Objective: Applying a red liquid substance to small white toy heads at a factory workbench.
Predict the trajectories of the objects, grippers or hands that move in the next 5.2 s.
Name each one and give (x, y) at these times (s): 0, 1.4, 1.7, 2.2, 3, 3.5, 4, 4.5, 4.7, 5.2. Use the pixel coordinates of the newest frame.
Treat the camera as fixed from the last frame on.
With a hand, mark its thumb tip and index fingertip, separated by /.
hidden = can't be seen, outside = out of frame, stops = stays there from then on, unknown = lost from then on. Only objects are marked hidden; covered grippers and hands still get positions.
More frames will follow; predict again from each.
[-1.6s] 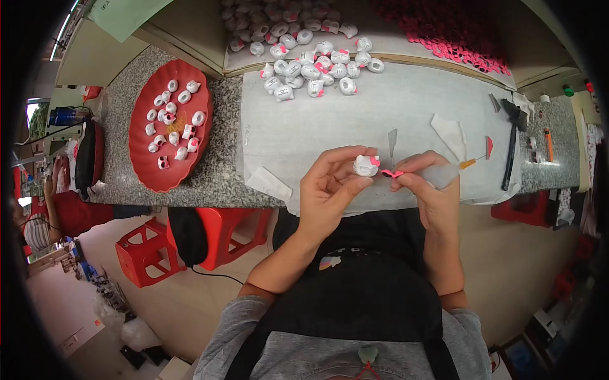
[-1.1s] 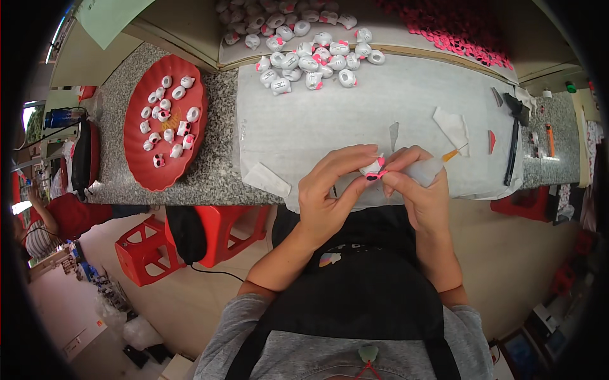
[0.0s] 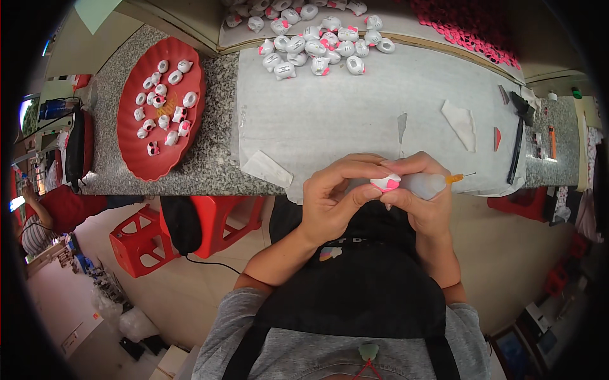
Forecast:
translucent glue bottle with orange needle tip: (425, 184) (427, 182) (428, 179) (434, 185) (431, 159) (444, 167) (488, 188) (436, 219) stops
white toy cat head with pink bow: (373, 23) (373, 23) (373, 23) (373, 23) (373, 23) (387, 44) (369, 139) (367, 148) stops
left hand: (378, 193)/(380, 175) (378, 188)/(385, 161) (381, 191)/(384, 163) (386, 202)/(391, 184) (356, 48)/(359, 23) (382, 59)/(396, 42) (370, 154)/(367, 122) (367, 166)/(360, 127) stops
right hand: (385, 195)/(389, 169) (389, 185)/(392, 160) (393, 186)/(390, 162) (397, 202)/(400, 174) (426, 172)/(427, 145) (440, 179)/(438, 151) (481, 200)/(495, 174) (407, 236)/(455, 214) (404, 232)/(450, 213) (409, 230)/(454, 216)

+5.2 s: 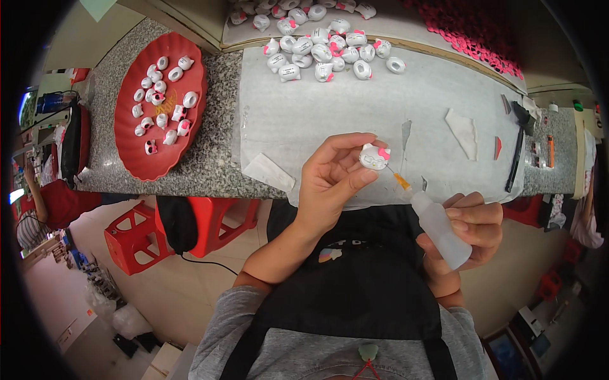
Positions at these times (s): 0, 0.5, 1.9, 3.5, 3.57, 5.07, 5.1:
translucent glue bottle with orange needle tip: (440, 228) (436, 230) (436, 23) (434, 180) (433, 180) (427, 182) (427, 182)
white toy cat head with pink bow: (374, 157) (377, 159) (322, 137) (383, 164) (383, 164) (391, 175) (390, 176)
left hand: (374, 174)/(367, 136) (379, 179)/(373, 139) (330, 156)/(314, 121) (379, 181)/(379, 151) (378, 182)/(380, 151) (382, 190)/(388, 162) (381, 190)/(387, 163)
right hand: (412, 240)/(456, 227) (410, 242)/(455, 230) (427, 28)/(433, 16) (397, 180)/(414, 158) (396, 182)/(411, 158) (394, 189)/(396, 165) (394, 189)/(395, 166)

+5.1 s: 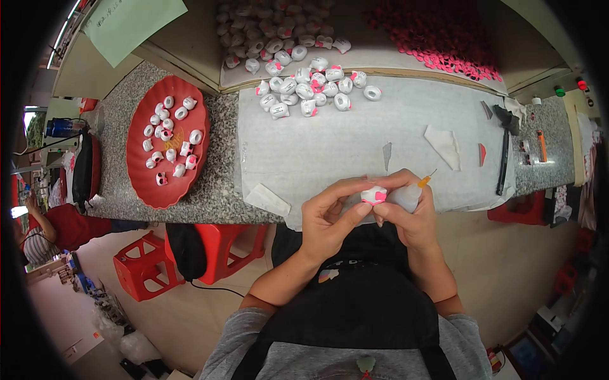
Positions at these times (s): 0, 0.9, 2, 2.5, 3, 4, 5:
translucent glue bottle with orange needle tip: (407, 196) (420, 200) (439, 161) (427, 158) (430, 166) (446, 199) (435, 199)
white toy cat head with pink bow: (373, 194) (387, 195) hidden hidden hidden hidden hidden
white toy cat head with pink bow: (373, 93) (373, 93) hidden (276, 164) (363, 175) (367, 134) (367, 141)
left hand: (366, 208)/(368, 183) (378, 206)/(381, 183) (363, 114)/(375, 94) (292, 175)/(287, 150) (359, 186)/(351, 152) (369, 156)/(357, 121) (368, 161)/(359, 128)
right hand: (377, 206)/(377, 185) (387, 210)/(390, 186) (426, 172)/(435, 147) (419, 161)/(424, 151) (428, 175)/(425, 145) (415, 214)/(457, 189) (407, 212)/(448, 191)

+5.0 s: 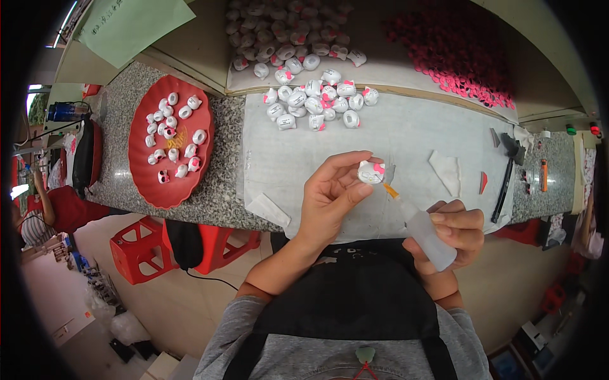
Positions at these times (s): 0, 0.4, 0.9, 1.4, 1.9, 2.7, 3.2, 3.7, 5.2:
translucent glue bottle with orange needle tip: (428, 237) (424, 239) (428, 232) (441, 117) (397, 31) (438, 184) (424, 182) (411, 190) (406, 183)
white toy cat head with pink bow: (371, 172) (372, 176) (371, 172) (319, 160) (321, 164) (367, 165) (373, 174) (372, 180) (371, 179)
tiny pink toy sunglasses: hidden hidden hidden hidden hidden (398, 188) (377, 184) (372, 188) (370, 187)
left hand: (370, 188)/(365, 153) (372, 193)/(368, 159) (369, 188)/(369, 159) (326, 177)/(315, 148) (324, 180)/(312, 152) (368, 182)/(362, 152) (367, 188)/(373, 165) stops
right hand: (400, 246)/(442, 232) (397, 246)/(437, 232) (397, 239)/(437, 225) (429, 125)/(440, 108) (384, 21)/(380, 7) (406, 193)/(410, 181) (387, 189)/(395, 181) (378, 201)/(387, 170) (375, 190)/(377, 169)

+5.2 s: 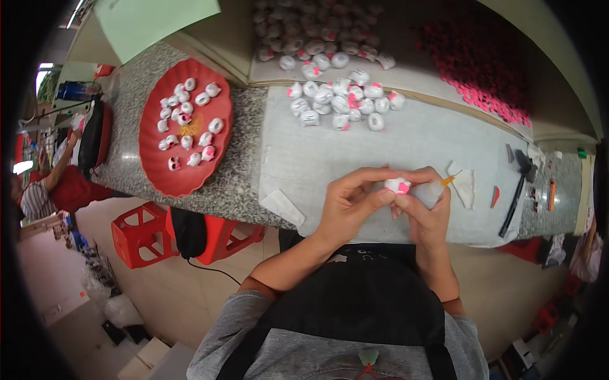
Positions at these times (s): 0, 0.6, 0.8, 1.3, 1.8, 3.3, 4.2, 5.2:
translucent glue bottle with orange needle tip: (429, 193) (443, 189) (462, 196) (467, 208) (471, 198) (454, 243) (454, 248) (450, 242)
white toy cat head with pink bow: (397, 101) (397, 101) (397, 101) (398, 129) (397, 165) (395, 175) (398, 180) (400, 179)
left hand: (392, 198)/(398, 175) (292, 147)/(285, 127) (216, 116)/(198, 95) (401, 115)/(409, 110) (396, 181)/(397, 152) (393, 192)/(388, 156) (397, 196)/(393, 163) (394, 194)/(398, 168)
right hand: (399, 196)/(403, 176) (418, 190)/(422, 160) (441, 193)/(443, 168) (453, 211)/(461, 179) (467, 211)/(476, 187) (422, 252)/(465, 237) (423, 255)/(464, 242) (417, 248)/(458, 236)

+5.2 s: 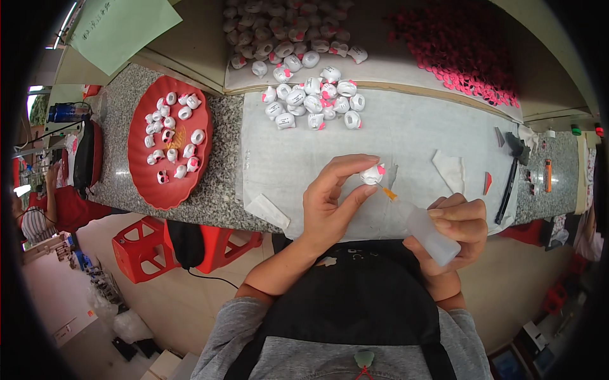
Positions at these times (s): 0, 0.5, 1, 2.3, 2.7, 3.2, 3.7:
translucent glue bottle with orange needle tip: (431, 235) (447, 87) (412, 49) (445, 181) (420, 187) (413, 195) (417, 192)
white toy cat head with pink bow: (373, 174) (329, 158) (320, 165) (369, 173) (373, 178) (377, 185) (382, 192)
tiny pink toy sunglasses: hidden hidden hidden (404, 178) (375, 188) (375, 194) (382, 201)
left hand: (370, 190)/(370, 163) (334, 174)/(322, 144) (324, 180)/(310, 148) (370, 190)/(363, 160) (369, 191)/(372, 168) (370, 202)/(373, 175) (376, 207)/(381, 183)
right hand: (396, 244)/(438, 228) (434, 94)/(441, 76) (403, 56)/(400, 42) (415, 181)/(417, 178) (388, 191)/(392, 185) (381, 206)/(389, 175) (381, 206)/(385, 181)

